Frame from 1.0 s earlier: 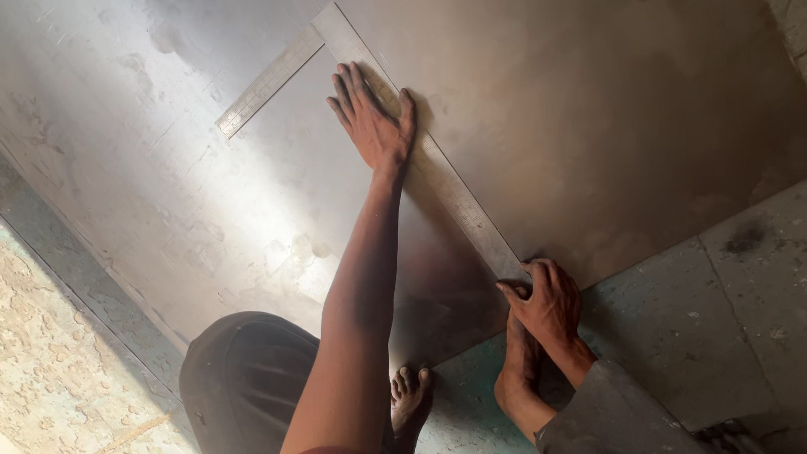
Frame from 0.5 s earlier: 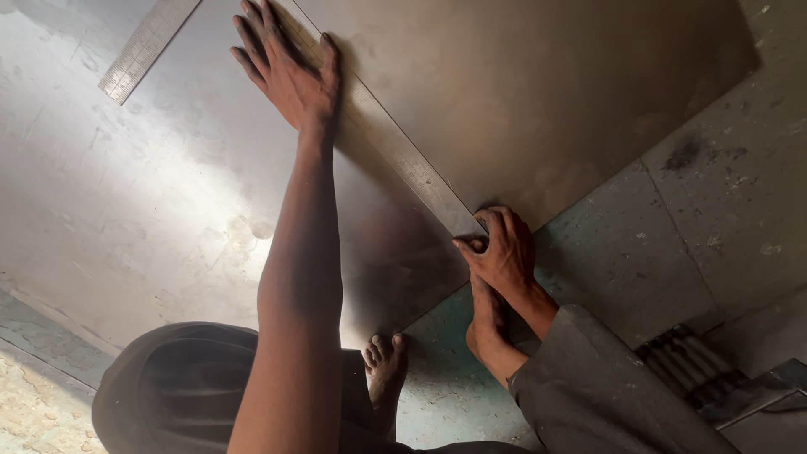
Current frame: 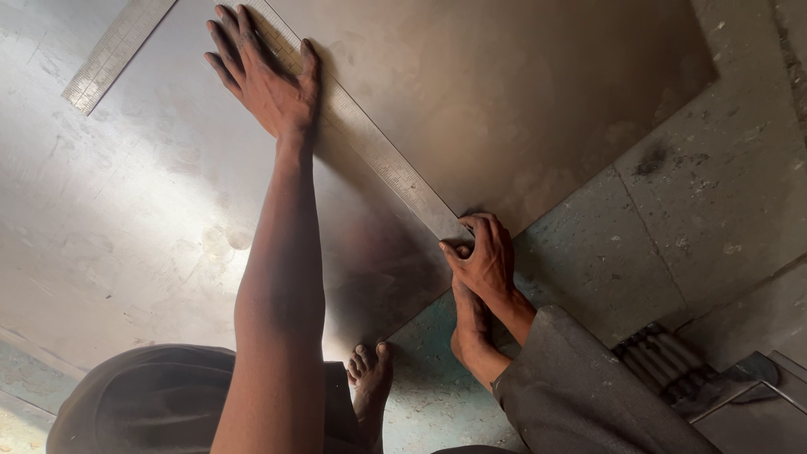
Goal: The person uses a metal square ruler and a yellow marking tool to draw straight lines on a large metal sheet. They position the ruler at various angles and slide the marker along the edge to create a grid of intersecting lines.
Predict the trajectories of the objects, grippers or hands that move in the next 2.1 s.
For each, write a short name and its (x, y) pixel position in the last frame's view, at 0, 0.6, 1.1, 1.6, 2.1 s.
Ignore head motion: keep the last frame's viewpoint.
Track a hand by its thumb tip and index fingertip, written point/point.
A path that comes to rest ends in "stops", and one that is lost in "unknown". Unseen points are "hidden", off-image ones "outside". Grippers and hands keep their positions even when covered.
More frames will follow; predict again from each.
metal L-shaped square ruler: (340, 116) (339, 106) (334, 95) (301, 97) (336, 83)
yellow marking tool: hidden hidden (468, 119) outside hidden
left hand: (309, 42)/(237, 7) (305, 34)/outside (299, 23)/outside (256, 40)/(186, 5) (283, 4)/outside
right hand: (443, 246)/(466, 218) (498, 185)/(491, 180) (478, 115)/(477, 104) outside (500, 227)/(475, 202)

